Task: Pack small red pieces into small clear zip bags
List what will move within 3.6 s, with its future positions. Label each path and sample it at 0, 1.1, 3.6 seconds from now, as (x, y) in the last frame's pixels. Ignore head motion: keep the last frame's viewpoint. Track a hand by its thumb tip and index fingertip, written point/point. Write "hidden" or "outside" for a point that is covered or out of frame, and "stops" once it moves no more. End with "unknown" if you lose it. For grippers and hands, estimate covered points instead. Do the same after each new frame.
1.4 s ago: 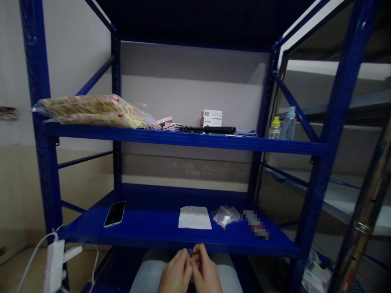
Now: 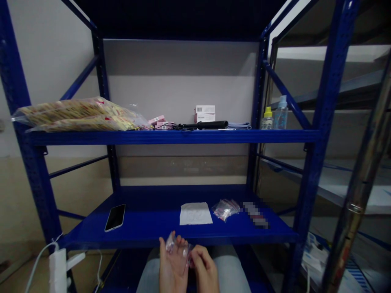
small clear zip bag: (178, 250) (170, 197) (163, 202)
left hand: (166, 237)/(174, 233) (166, 201)/(163, 196) unknown

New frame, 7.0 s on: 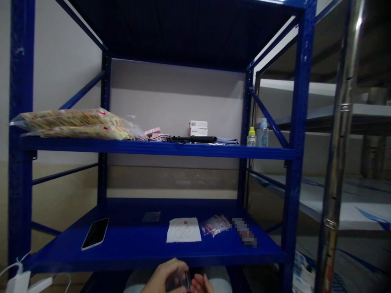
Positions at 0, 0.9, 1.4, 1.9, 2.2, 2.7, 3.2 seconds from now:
small clear zip bag: hidden (173, 247) (152, 213) (152, 218) stops

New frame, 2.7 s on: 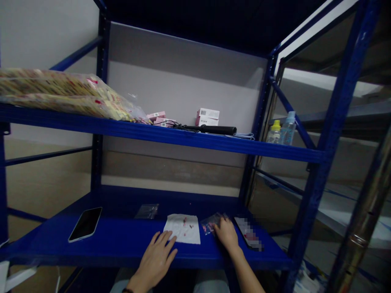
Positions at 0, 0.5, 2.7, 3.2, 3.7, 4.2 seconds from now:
small clear zip bag: hidden (215, 223) hidden (170, 291) outside (194, 241)
right hand: (215, 224)/(218, 221) (223, 220)/(221, 222) unknown

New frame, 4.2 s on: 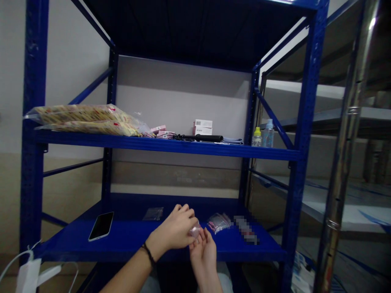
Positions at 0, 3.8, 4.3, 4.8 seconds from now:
small clear zip bag: (194, 231) (152, 214) stops
small clear zip bag: hidden hidden (222, 212) (182, 259)

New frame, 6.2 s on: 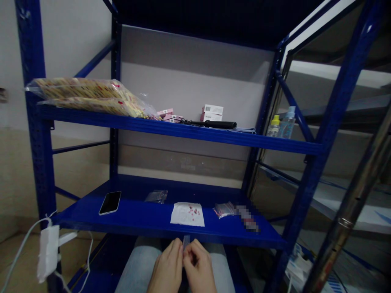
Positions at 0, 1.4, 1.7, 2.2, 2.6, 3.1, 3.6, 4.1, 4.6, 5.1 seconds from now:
small clear zip bag: (186, 243) (184, 280) (185, 284) (181, 250) (201, 235) (161, 199) (161, 196) (158, 196) stops
left hand: (181, 248)/(186, 254) outside/(193, 264) outside/(195, 271) (185, 263)/(188, 244) (201, 248)/(201, 235) (167, 206)/(167, 196) (161, 201)/(163, 192) (162, 207)/(163, 195) (177, 229)/(182, 212) (176, 228)/(179, 213)
right hand: (184, 251)/(185, 263) (189, 288)/(182, 280) outside/(185, 284) (205, 236)/(200, 234) (205, 231)/(203, 231) (211, 200)/(210, 204) (192, 191)/(191, 197) (188, 202)/(187, 204) (195, 196)/(193, 198) (193, 193)/(192, 195)

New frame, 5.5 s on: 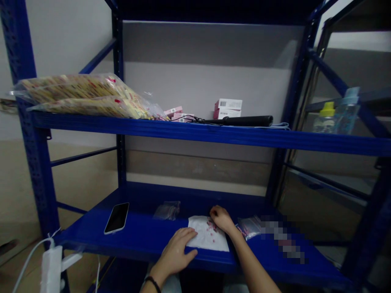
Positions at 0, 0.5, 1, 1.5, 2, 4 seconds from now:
small clear zip bag: hidden (246, 225) (254, 226) (223, 265) (206, 277) outside
left hand: (195, 254)/(198, 234) (192, 241)/(194, 232) (213, 264)/(212, 258) (226, 280)/(224, 273) (204, 279)/(207, 292) outside/(196, 281)
right hand: (213, 213)/(210, 216) (252, 222)/(252, 222) (257, 222)/(253, 223) (223, 274)/(216, 275) (210, 285)/outside (216, 288)/(210, 274)

